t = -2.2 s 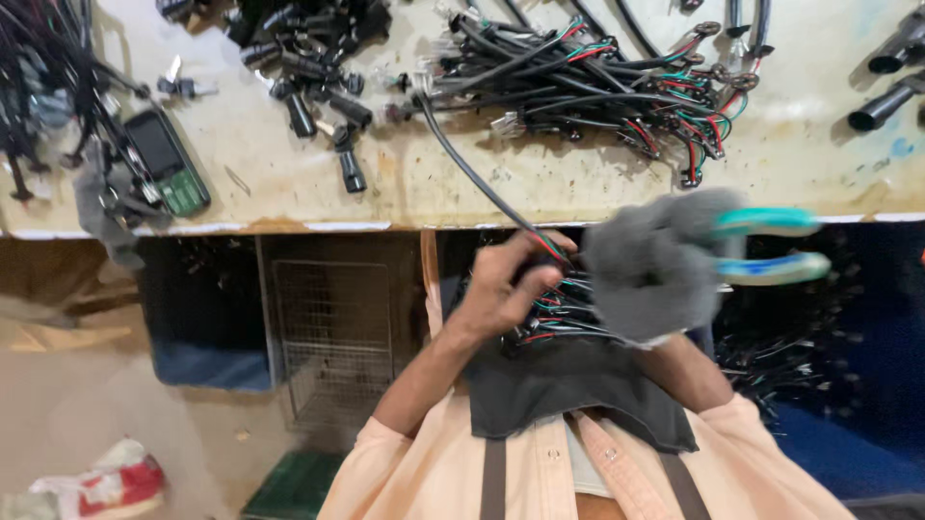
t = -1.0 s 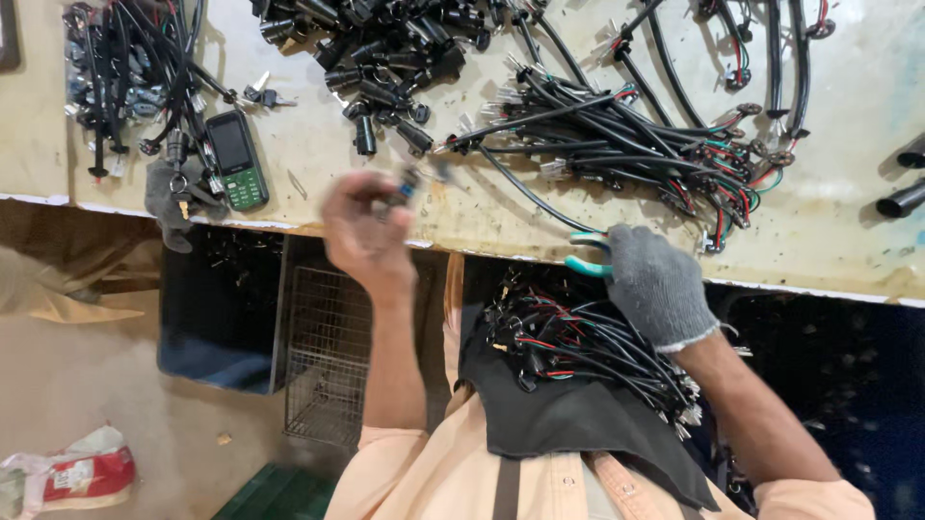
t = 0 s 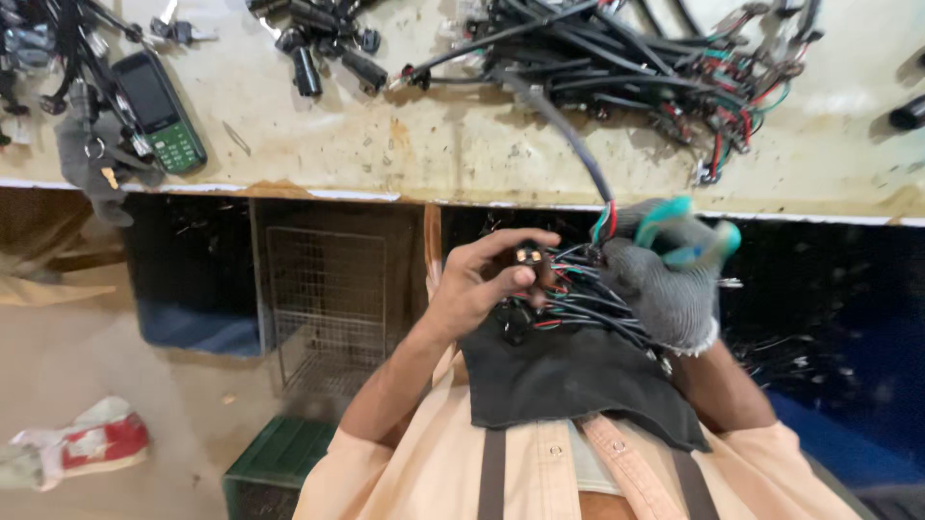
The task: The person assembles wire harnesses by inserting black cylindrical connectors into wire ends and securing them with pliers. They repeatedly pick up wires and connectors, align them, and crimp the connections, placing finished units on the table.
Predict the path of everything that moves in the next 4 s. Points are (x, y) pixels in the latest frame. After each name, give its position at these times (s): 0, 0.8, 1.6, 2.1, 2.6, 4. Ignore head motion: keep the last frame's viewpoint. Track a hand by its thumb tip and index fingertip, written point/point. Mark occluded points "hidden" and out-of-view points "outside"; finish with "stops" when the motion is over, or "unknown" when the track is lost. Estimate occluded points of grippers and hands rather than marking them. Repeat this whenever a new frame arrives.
teal-handled pliers: (676, 240) (589, 313) (859, 103) (715, 104) (606, 173) (714, 98)
black wire harness: (571, 142) (500, 221) (492, 344) (465, 189) hidden hidden
black cylindrical connector: (528, 259) (528, 259) (527, 262) (550, 252) hidden hidden
black wire harness: hidden hidden hidden hidden (541, 67) (625, 365)
black cylindrical connector: (363, 69) (363, 69) (363, 69) (363, 69) (358, 72) (525, 283)
left hand: (537, 279)/(553, 244) (549, 263)/(559, 251) (556, 281)/(562, 223) (567, 272)/(559, 195) (344, 70)/(358, 44) (551, 314)/(577, 271)
right hand: (593, 254)/(595, 230) (571, 315)/(559, 264) (750, 134)/(748, 127) (631, 110)/(633, 81) (631, 153)/(625, 137) (687, 125)/(706, 101)

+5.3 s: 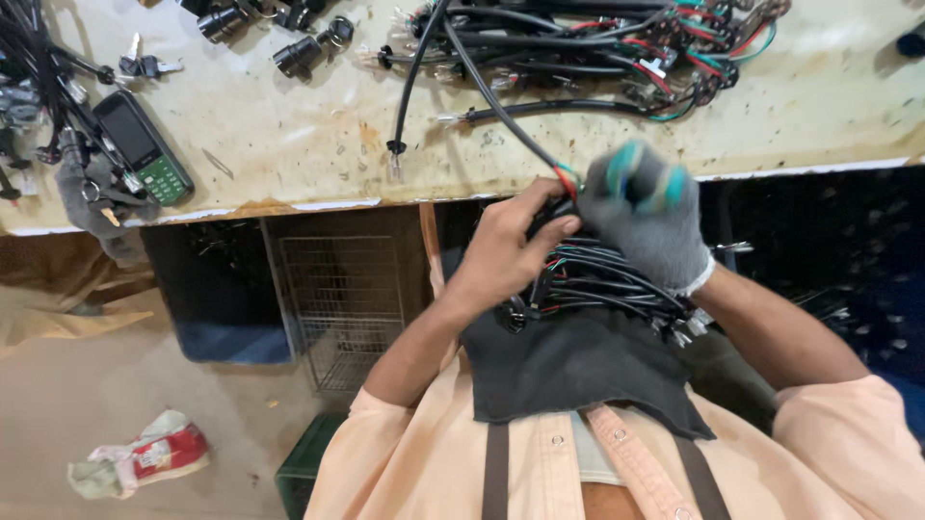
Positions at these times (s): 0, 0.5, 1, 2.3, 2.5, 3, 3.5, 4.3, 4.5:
teal-handled pliers: (642, 182) (692, 117) hidden (707, 197) (777, 219) (816, 191) (584, 189) (803, 210) (627, 249)
black wire harness: (496, 108) (495, 113) (626, 350) hidden hidden hidden hidden hidden hidden
black cylindrical connector: (549, 217) (535, 228) (506, 286) hidden hidden hidden hidden hidden hidden
black wire harness: hidden hidden hidden (497, 133) (503, 164) (506, 180) hidden hidden hidden
black cylindrical connector: (299, 56) (299, 56) (299, 56) (542, 216) (553, 249) (573, 237) hidden hidden hidden
black wire harness: hidden hidden hidden hidden hidden hidden (500, 87) (481, 112) (480, 126)
left hand: (570, 218)/(568, 188) (550, 234)/(542, 187) (503, 265)/(509, 233) (565, 234)/(564, 199) (574, 264)/(575, 227) (570, 257)/(580, 191) outside (562, 231)/(563, 202) (560, 241)/(559, 209)
right hand: (583, 211)/(584, 199) (611, 140)/(622, 138) unknown

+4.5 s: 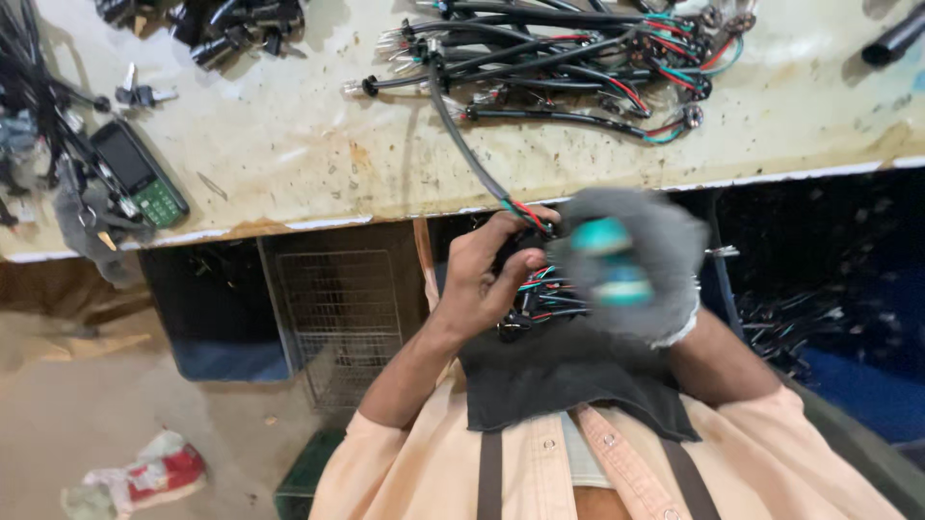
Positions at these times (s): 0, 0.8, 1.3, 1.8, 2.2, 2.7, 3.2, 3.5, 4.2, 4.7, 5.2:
teal-handled pliers: (607, 260) (669, 151) (587, 202) (561, 289) (736, 232) (521, 47) (624, 153) (621, 181) (692, 202) (564, 301) (707, 211)
black wire harness: hidden hidden (548, 91) (508, 153) (494, 156) (682, 367) hidden hidden hidden hidden hidden
black cylindrical connector: hidden hidden (265, 26) (517, 236) (530, 254) hidden hidden hidden hidden hidden hidden
black wire harness: hidden hidden hidden hidden hidden hidden (568, 72) (573, 69) (554, 129) (501, 130) (498, 148)
black cylindrical connector: hidden hidden hidden hidden hidden hidden hidden (350, 65) (515, 240) (521, 247) (517, 257)
left hand: (544, 253)/(542, 222) (538, 289)/(564, 221) (276, 39)/outside (534, 222)/(550, 205) (542, 252)/(549, 228) (563, 300)/(574, 235) outside (366, 82)/(323, 38) (529, 260)/(524, 209) (535, 251)/(546, 229) (533, 263)/(535, 231)
right hand: (592, 232)/(587, 223) (650, 141)/(661, 130) (585, 202)/(596, 183) (563, 251)/(550, 228) (649, 222)/(648, 244) (554, 51)/(536, 19) (633, 145)/(626, 115) (615, 163)/(625, 147) (623, 228)/(627, 213) (550, 275)/(540, 260) (595, 226)/(587, 200)

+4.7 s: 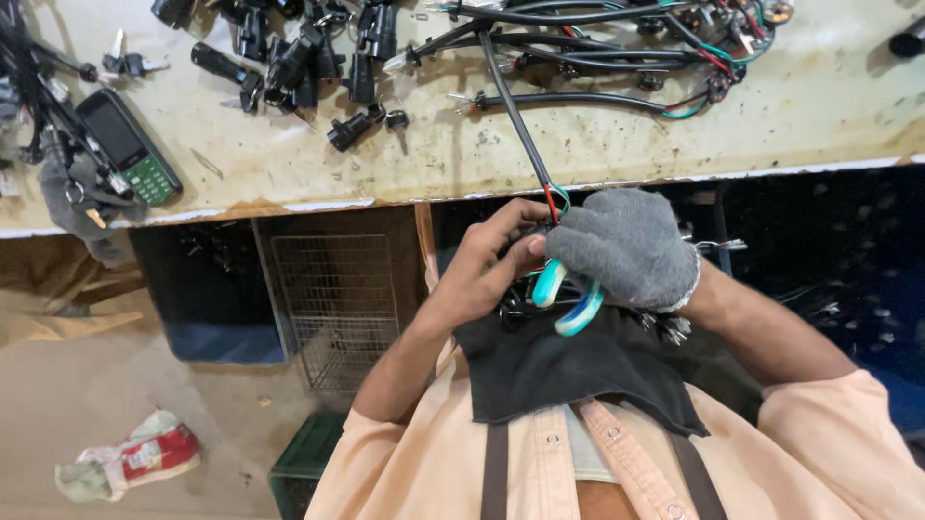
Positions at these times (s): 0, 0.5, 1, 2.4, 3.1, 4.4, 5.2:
teal-handled pliers: (571, 292) (728, 204) (568, 35) (768, 220) (613, 180) (679, 112) (790, 131)
black wire harness: (513, 113) (509, 131) (641, 313) hidden hidden hidden hidden
black cylindrical connector: (354, 129) (354, 129) (354, 129) (527, 241) hidden hidden hidden
black wire harness: hidden hidden hidden hidden (607, 57) (482, 150) hidden
black cylindrical connector: hidden hidden hidden (361, 76) (356, 74) (535, 245) hidden
left hand: (543, 240)/(554, 218) (540, 252)/(544, 219) (539, 308)/(590, 261) (554, 253)/(552, 215) (390, 95)/(348, 72) (562, 258)/(559, 208) (370, 79)/(324, 49)
right hand: (557, 265)/(548, 250) (610, 217)/(602, 189) (553, 31)/outside (650, 218)/(654, 212) (626, 147)/(628, 151) (599, 176)/(612, 153) (742, 89)/(762, 73)

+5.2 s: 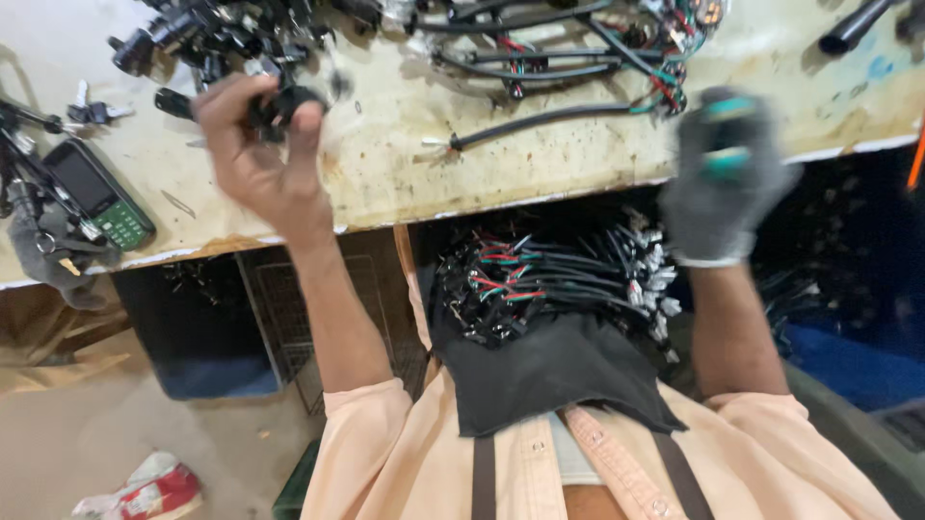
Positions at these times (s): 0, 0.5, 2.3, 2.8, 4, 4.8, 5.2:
teal-handled pliers: (727, 137) (725, 76) (581, 172) (559, 303) (560, 186) (551, 291) (576, 231)
black wire harness: (622, 46) (629, 43) (584, 318) hidden hidden hidden hidden
black cylindrical connector: (286, 107) (517, 223) hidden hidden hidden hidden hidden
black wire harness: hidden hidden (506, 78) (471, 159) hidden hidden hidden
black wire harness: hidden hidden hidden hidden (502, 87) (522, 110) (480, 130)
left hand: (329, 114)/(281, 89) (528, 226)/(541, 202) (343, 34)/outside (518, 242)/(537, 226) unknown
right hand: (680, 101)/(695, 86) (668, 98)/(664, 107) (595, 172)/(610, 156) (553, 288)/(544, 247) (579, 178)/(583, 144) (548, 260)/(541, 237) (534, 221)/(539, 206)

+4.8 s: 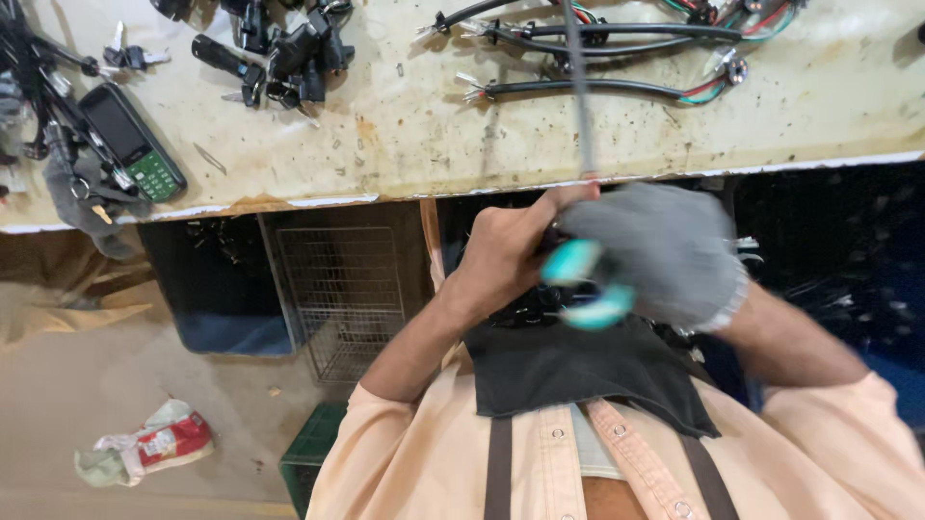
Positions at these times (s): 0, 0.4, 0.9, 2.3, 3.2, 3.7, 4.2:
teal-handled pliers: (590, 283) (623, 223) (622, 257) (597, 166) (752, 162) outside (617, 154)
black wire harness: (580, 87) (532, 105) (572, 111) hidden hidden hidden hidden
black wire harness: hidden hidden hidden (538, 62) (509, 113) (694, 287) hidden
black wire harness: hidden hidden hidden hidden (465, 32) (520, 81) (534, 126)
left hand: (573, 248)/(571, 197) (564, 243)/(569, 190) (574, 247)/(574, 208) outside/(419, 6) (565, 239)/(564, 203) (547, 304)/(567, 252) outside
right hand: (589, 251)/(586, 226) (578, 208)/(587, 192) (586, 237)/(591, 221) (613, 171)/(620, 148) (620, 177)/(617, 168) (638, 26)/(637, 26) (647, 148)/(646, 93)

